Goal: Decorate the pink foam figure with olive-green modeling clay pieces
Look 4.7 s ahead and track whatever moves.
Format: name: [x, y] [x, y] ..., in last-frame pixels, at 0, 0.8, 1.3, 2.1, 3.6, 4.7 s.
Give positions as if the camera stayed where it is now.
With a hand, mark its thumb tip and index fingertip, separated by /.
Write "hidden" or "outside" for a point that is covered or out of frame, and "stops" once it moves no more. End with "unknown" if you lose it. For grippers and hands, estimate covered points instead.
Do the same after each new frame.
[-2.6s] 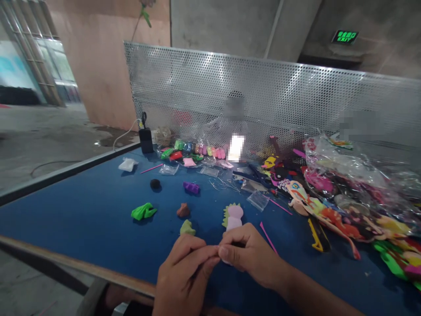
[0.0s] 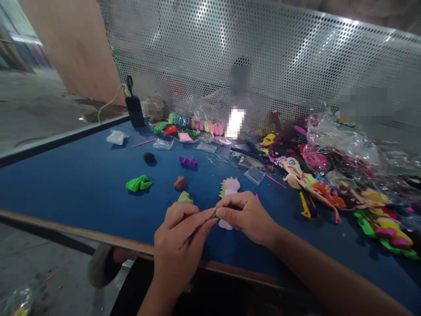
right hand: [215, 212]/[214, 217] [214, 219]/[213, 227] [215, 214]/[213, 219] [215, 214]/[215, 216] [216, 212]/[213, 227] [211, 213]/[209, 217]

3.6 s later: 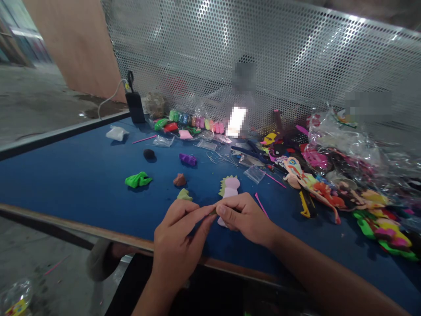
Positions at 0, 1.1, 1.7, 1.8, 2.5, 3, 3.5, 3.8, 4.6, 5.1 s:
left hand: [208, 216]/[215, 208] [205, 215]/[212, 212] [208, 215]/[213, 201] [208, 214]/[215, 204] [206, 215]/[214, 209] [208, 214]/[213, 210] [207, 216]/[214, 208] [207, 216]/[215, 206] [206, 217]/[214, 217] [208, 217]/[216, 211]
right hand: [215, 210]/[212, 224] [211, 210]/[208, 214] [213, 203]/[206, 209] [214, 205]/[206, 213] [213, 209]/[213, 222] [215, 209]/[214, 219] [213, 212]/[212, 209] [214, 212]/[215, 217] [213, 217]/[214, 222] [213, 213]/[211, 219]

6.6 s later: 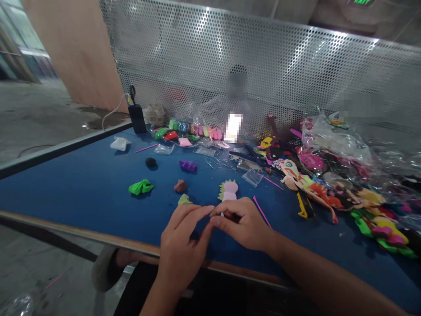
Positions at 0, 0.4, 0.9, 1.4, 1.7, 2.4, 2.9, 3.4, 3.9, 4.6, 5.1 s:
left hand: [210, 219]/[213, 210] [211, 222]/[217, 210] [209, 223]/[217, 217] [209, 221]/[218, 213] [212, 223]/[219, 217] [210, 221]/[216, 213] [208, 222]/[217, 216] [209, 221]/[217, 214] [209, 219]/[213, 212] stops
right hand: [210, 223]/[212, 223] [213, 218]/[218, 230] [211, 219]/[212, 227] [213, 217]/[210, 220] [216, 218]/[216, 226] [215, 214]/[213, 221] [214, 218]/[212, 223] [213, 221]/[208, 224] [217, 212]/[226, 229] [218, 208]/[232, 226] [216, 214]/[214, 225]

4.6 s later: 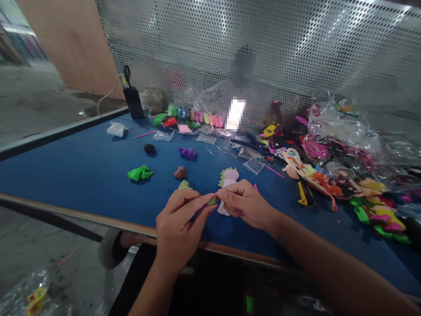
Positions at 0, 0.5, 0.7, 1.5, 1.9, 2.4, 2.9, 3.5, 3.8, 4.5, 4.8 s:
pale pink figure with green spikes: [228, 183] [228, 183] [228, 183] [228, 183] [228, 194] [224, 193] [235, 193] [234, 183] [232, 184] [236, 191] [234, 191]
left hand: [209, 203]/[213, 195] [210, 205]/[214, 196] [212, 207]/[213, 193] [202, 204]/[208, 198] [204, 205]/[208, 199] [205, 206]/[209, 200] [232, 206]/[237, 205] [223, 196]/[225, 192] [224, 197]/[229, 193] [215, 195]/[213, 190] [216, 195]/[217, 192]
right hand: [218, 193]/[231, 212] [216, 199]/[214, 210] [215, 199]/[213, 207] [238, 162]/[241, 173] [233, 173]/[235, 176] [228, 167]/[231, 165] [235, 165]/[239, 157] [226, 179]/[241, 151] [227, 181]/[243, 150] [226, 183]/[239, 144] [226, 183]/[237, 144]

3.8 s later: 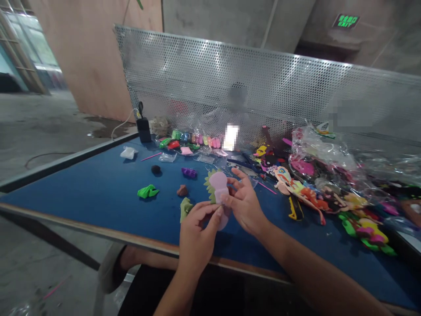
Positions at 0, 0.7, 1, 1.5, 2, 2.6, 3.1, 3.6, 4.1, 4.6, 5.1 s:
pale pink figure with green spikes: [220, 197] [223, 201] [222, 201] [221, 203] [220, 204] [220, 203] [220, 202] [220, 201] [219, 201] [220, 200] [221, 206]
left hand: [220, 211]/[224, 207] [212, 209]/[211, 205] [213, 209]/[215, 207] [214, 209]/[216, 211] [215, 208]/[218, 211] [216, 209]/[218, 208] [215, 209]/[216, 207] [217, 209]/[217, 207] [219, 209]/[219, 210] [216, 207]/[215, 208] [224, 212]/[220, 211]
right hand: [222, 197]/[234, 171] [221, 198]/[231, 166] [221, 198]/[230, 166] [219, 200]/[228, 167] [217, 202]/[228, 168] [216, 204]/[233, 168] [216, 205]/[233, 168] [216, 204]/[233, 169] [220, 199]/[232, 170] [219, 201]/[232, 171] [226, 188]/[223, 174]

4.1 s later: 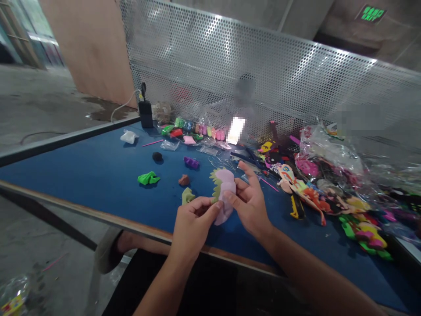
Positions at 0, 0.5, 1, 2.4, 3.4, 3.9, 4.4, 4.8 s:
pale pink figure with green spikes: [225, 194] [225, 192] [225, 199] [223, 203] [223, 217] stops
packet of pink clay: [189, 140] [189, 140] [189, 140] [189, 140] [189, 140] [184, 129] [154, 196] [169, 201]
left hand: [224, 202]/[223, 203] [221, 199]/[219, 201] [229, 205]/[224, 204] [223, 208]/[206, 186] [192, 214]/[194, 187] [188, 218]/[186, 184] [162, 191]/[163, 183] [167, 194]/[163, 186]
right hand: [226, 191]/[239, 163] [225, 194]/[240, 164] [233, 181]/[230, 167] [227, 177]/[224, 177] [218, 169]/[221, 171] [183, 137]/[187, 128] [169, 195]/[170, 185] [181, 194]/[179, 194]

